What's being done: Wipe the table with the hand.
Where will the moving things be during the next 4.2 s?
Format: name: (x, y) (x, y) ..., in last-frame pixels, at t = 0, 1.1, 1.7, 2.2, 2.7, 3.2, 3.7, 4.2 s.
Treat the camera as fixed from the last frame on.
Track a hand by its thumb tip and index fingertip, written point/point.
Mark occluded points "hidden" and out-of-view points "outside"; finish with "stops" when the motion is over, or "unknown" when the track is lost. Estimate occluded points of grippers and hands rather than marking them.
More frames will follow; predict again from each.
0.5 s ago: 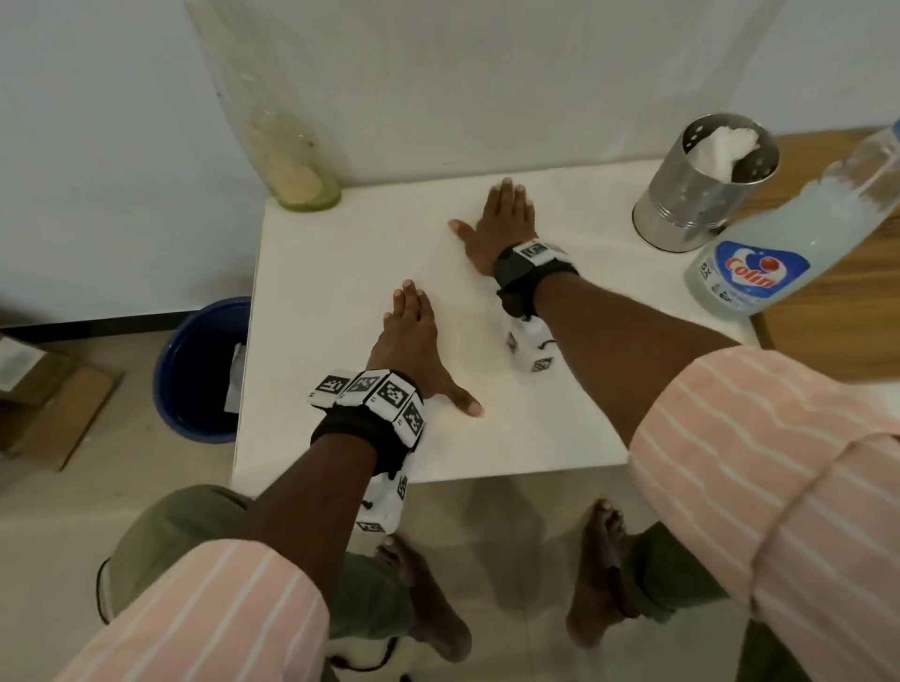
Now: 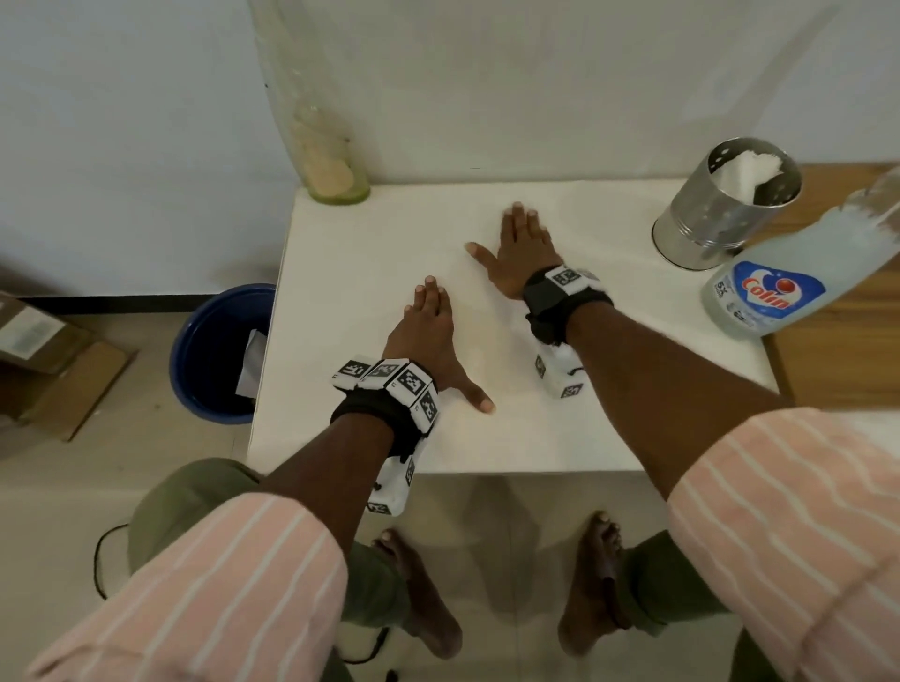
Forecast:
left hand: (490, 409)/(435, 281) (444, 476)/(399, 373) (389, 435)/(367, 377) (349, 430)/(340, 408) (295, 387)/(275, 393) (304, 374)/(267, 391) (283, 315)/(250, 331) (338, 310)/(316, 306)
right hand: (473, 244)/(511, 211) (433, 462)/(460, 402) (371, 517)/(382, 444) (359, 464)/(368, 401) (350, 404)/(391, 345) (391, 371)/(416, 318) (299, 328)/(302, 289) (312, 287)/(321, 240)

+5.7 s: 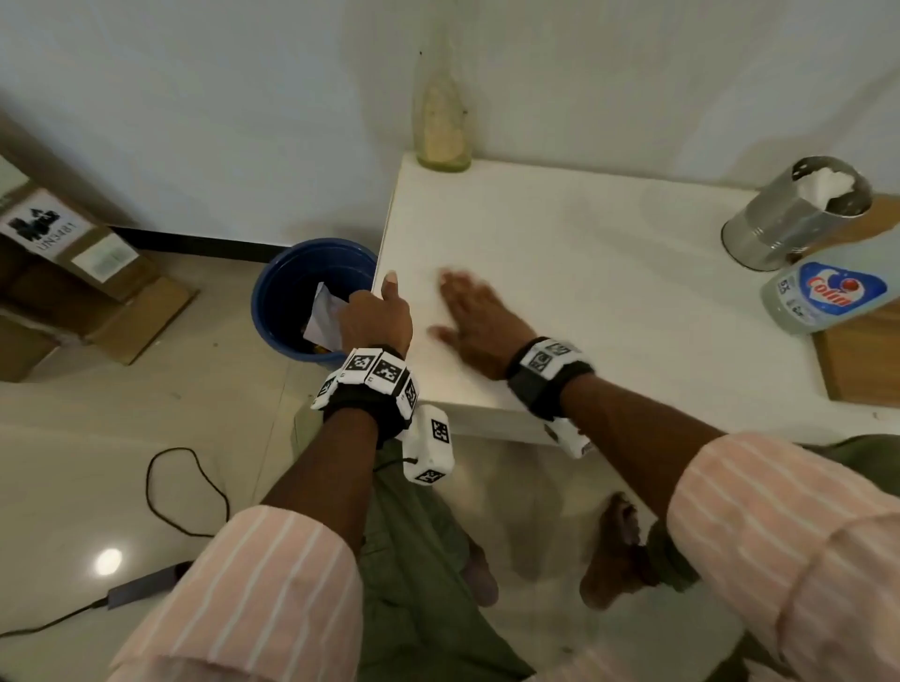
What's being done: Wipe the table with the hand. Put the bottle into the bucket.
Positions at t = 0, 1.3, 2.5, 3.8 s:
clear plastic bottle with yellow-green bottom: (442, 110) (442, 110) (442, 110) (322, 167)
left hand: (387, 272)/(362, 295) (458, 342)/(430, 349) (365, 307)/(336, 303) (382, 285)/(347, 299)
right hand: (435, 326)/(444, 279) (558, 401)/(538, 376) (335, 267)/(329, 262) (279, 139)/(320, 96)

